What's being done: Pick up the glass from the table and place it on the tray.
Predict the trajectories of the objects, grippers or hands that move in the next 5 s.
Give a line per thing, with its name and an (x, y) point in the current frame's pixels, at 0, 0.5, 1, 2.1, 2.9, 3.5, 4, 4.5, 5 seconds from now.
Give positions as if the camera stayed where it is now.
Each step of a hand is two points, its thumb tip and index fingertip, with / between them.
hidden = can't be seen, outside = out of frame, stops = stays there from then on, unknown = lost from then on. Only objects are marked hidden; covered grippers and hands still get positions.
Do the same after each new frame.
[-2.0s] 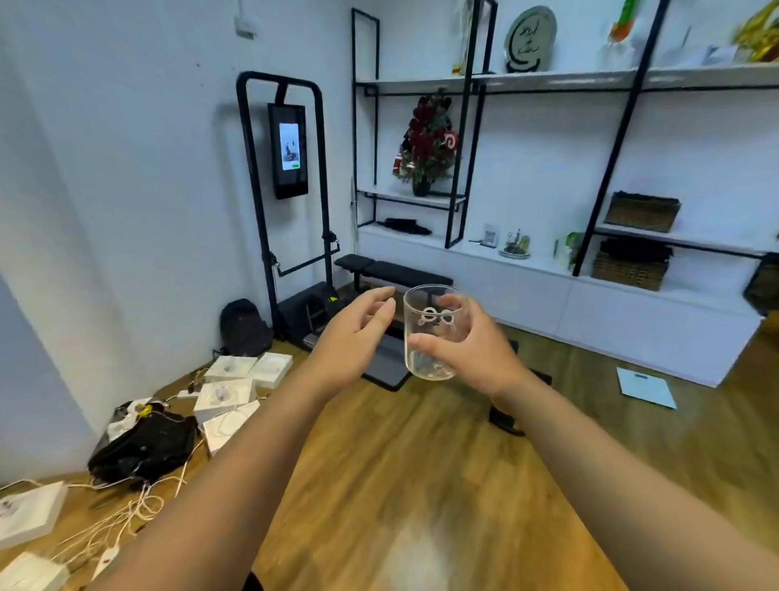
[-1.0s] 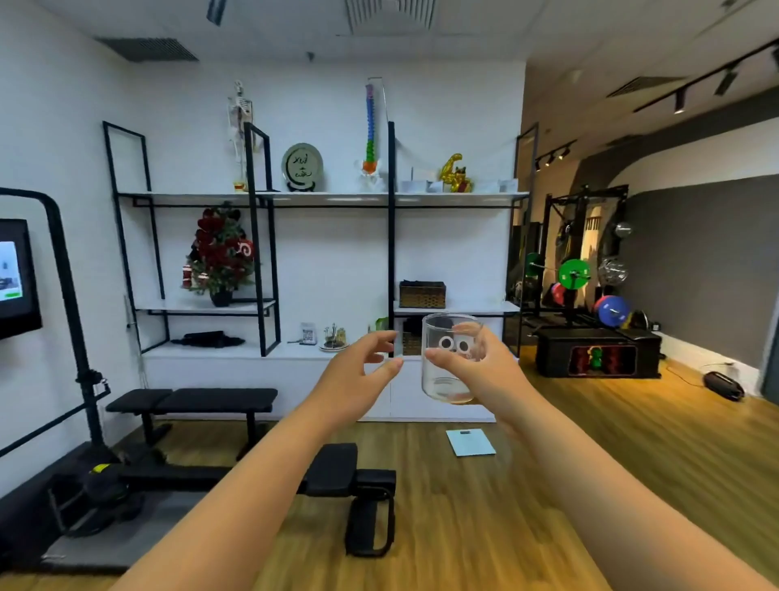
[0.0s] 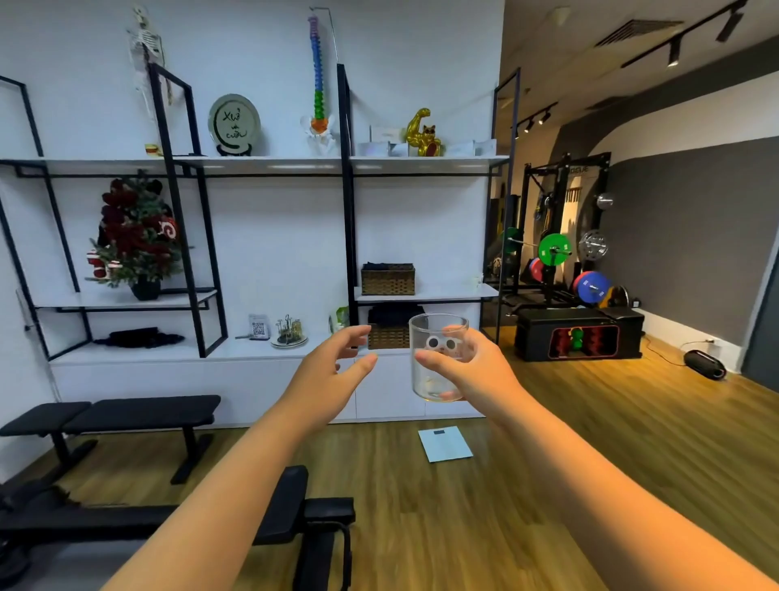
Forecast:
clear glass with cartoon face: (438, 356) (439, 321) (413, 296) (415, 270) (368, 269) (340, 268) (320, 262) (293, 258) (283, 262)
left hand: (375, 350)/(374, 325) (395, 322)/(391, 304) (382, 295)/(380, 283) (391, 272)/(389, 265) (354, 270)/(349, 264) (330, 268)/(325, 262) (322, 257)/(311, 251) (300, 256)/(288, 248) (289, 259)/(278, 251)
right hand: (419, 351)/(440, 330) (424, 318)/(439, 305) (401, 292)/(415, 284) (410, 269)/(413, 264) (363, 270)/(366, 264) (336, 270)/(337, 264) (318, 263)/(317, 259) (292, 261)/(291, 256) (283, 266)/(287, 260)

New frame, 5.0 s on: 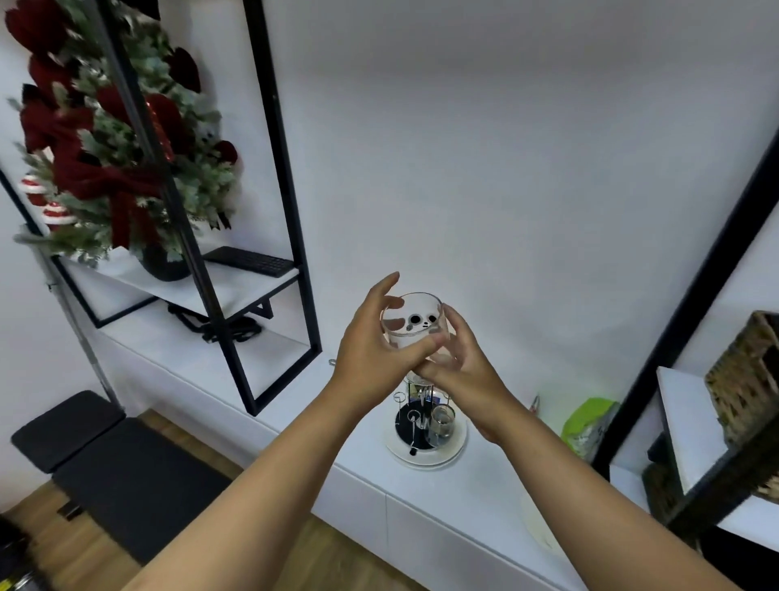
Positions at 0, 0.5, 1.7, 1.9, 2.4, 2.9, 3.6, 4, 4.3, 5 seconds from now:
clear glass with cartoon face: (415, 331) (431, 321) (419, 399) (418, 410) (418, 417) (419, 433) stops
left hand: (445, 334)/(401, 272) (447, 316)/(415, 271) (421, 407)/(412, 380) (421, 417)/(408, 394) (419, 420)/(406, 399) (420, 437)/(407, 413) (420, 439)/(407, 415) (421, 444)/(406, 412) (411, 450)/(398, 417) (417, 438)/(407, 411)
right hand: (413, 358)/(440, 305) (456, 317)/(438, 322) (404, 402)/(417, 370) (405, 412)/(419, 379) (436, 415)/(442, 395) (436, 429)/(444, 403) (435, 428)/(442, 404) (434, 430)/(443, 402) (431, 425)/(441, 394) (435, 432)/(446, 405)

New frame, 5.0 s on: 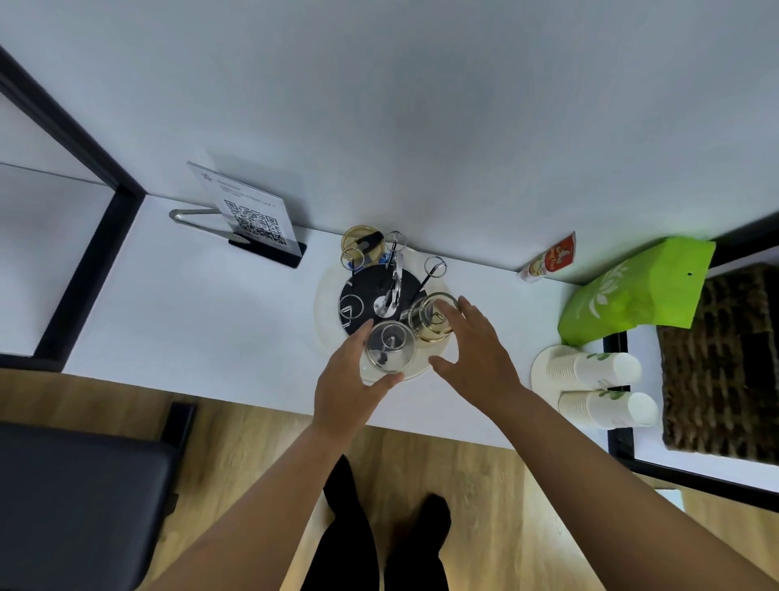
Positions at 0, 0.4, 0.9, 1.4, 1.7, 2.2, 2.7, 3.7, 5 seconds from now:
left hand: (402, 373)/(369, 322) (406, 375)/(371, 320) (399, 393)/(354, 330) (404, 395)/(378, 323) (434, 463)/(417, 377) unknown
right hand: (431, 356)/(440, 299) (430, 355)/(440, 297) (439, 366)/(457, 306) (462, 400)/(499, 323) (532, 484)/(573, 384) unknown

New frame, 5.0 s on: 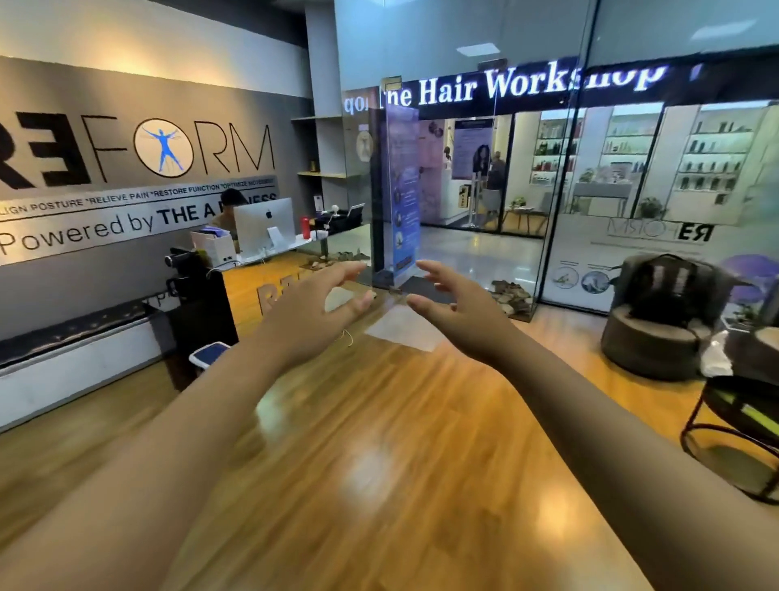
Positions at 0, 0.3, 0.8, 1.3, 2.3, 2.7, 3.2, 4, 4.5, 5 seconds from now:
left hand: (377, 290)/(373, 260) (450, 264)/(448, 240) (530, 203)/(527, 190) (588, 171)/(593, 159) (696, 177)/(705, 167) (726, 194)/(737, 185) (762, 198)/(775, 188) outside outside outside
right hand: (414, 295)/(422, 258) (482, 269)/(491, 242) (574, 207)/(583, 189) (616, 173)/(632, 157) (728, 174)/(753, 162) (757, 192)/outside outside outside outside outside

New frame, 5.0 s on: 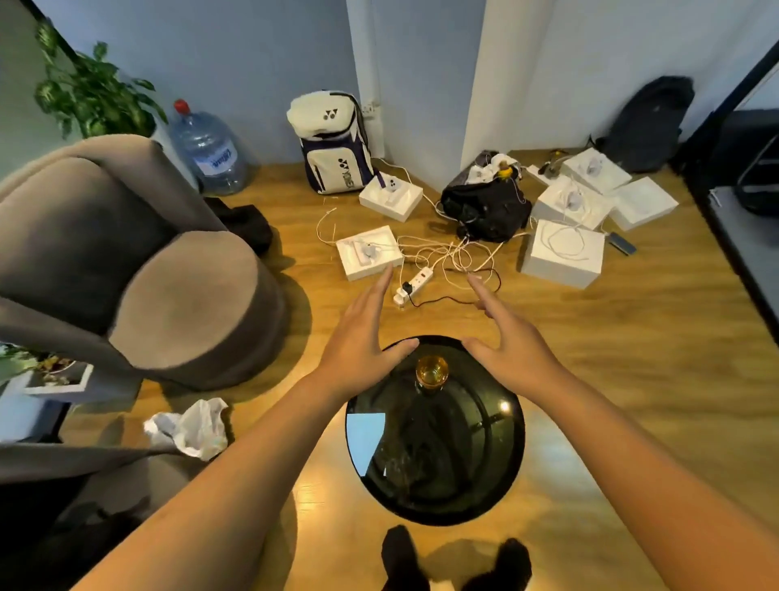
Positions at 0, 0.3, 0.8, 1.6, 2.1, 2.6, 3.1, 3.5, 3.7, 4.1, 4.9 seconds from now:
amber glass with brown band: (431, 372) (431, 372) (431, 372) (441, 370) (548, 351) outside hidden hidden hidden hidden hidden
left hand: (423, 341)/(394, 265) (437, 359)/(415, 301) (447, 383)/(423, 337) (455, 387)/(435, 349) (569, 387)/(554, 325) outside unknown
right hand: (461, 340)/(472, 273) (460, 363)/(468, 306) (449, 389)/(459, 341) (457, 405)/(478, 360) (524, 376)/(560, 338) outside unknown

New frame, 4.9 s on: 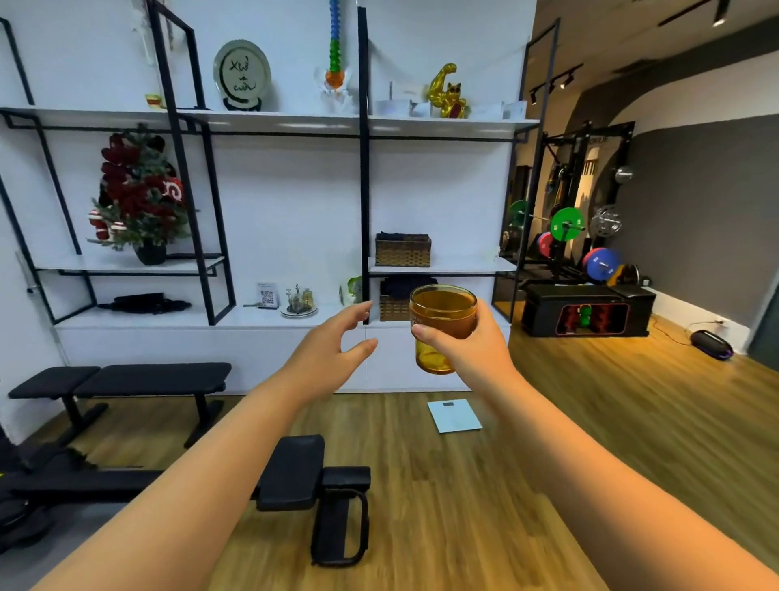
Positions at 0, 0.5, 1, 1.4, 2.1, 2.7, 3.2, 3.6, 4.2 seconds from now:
amber glass with brown band: (442, 328) (441, 291) (459, 259) (460, 253) (450, 230) (419, 227) (384, 229) (347, 222) (307, 224)
left hand: (375, 339)/(372, 299) (390, 293)/(389, 270) (423, 264)/(416, 249) (430, 262)/(424, 248) (431, 236)/(428, 225) (404, 233)/(398, 222) (379, 241)/(369, 228) (354, 234)/(341, 221) (313, 234)/(306, 226)
right hand: (414, 326)/(449, 296) (422, 286)/(448, 268) (447, 257)/(461, 243) (450, 250)/(461, 239) (440, 229)/(451, 220) (413, 225)/(418, 218) (380, 230)/(382, 223) (343, 225)/(346, 217) (305, 225)/(307, 219)

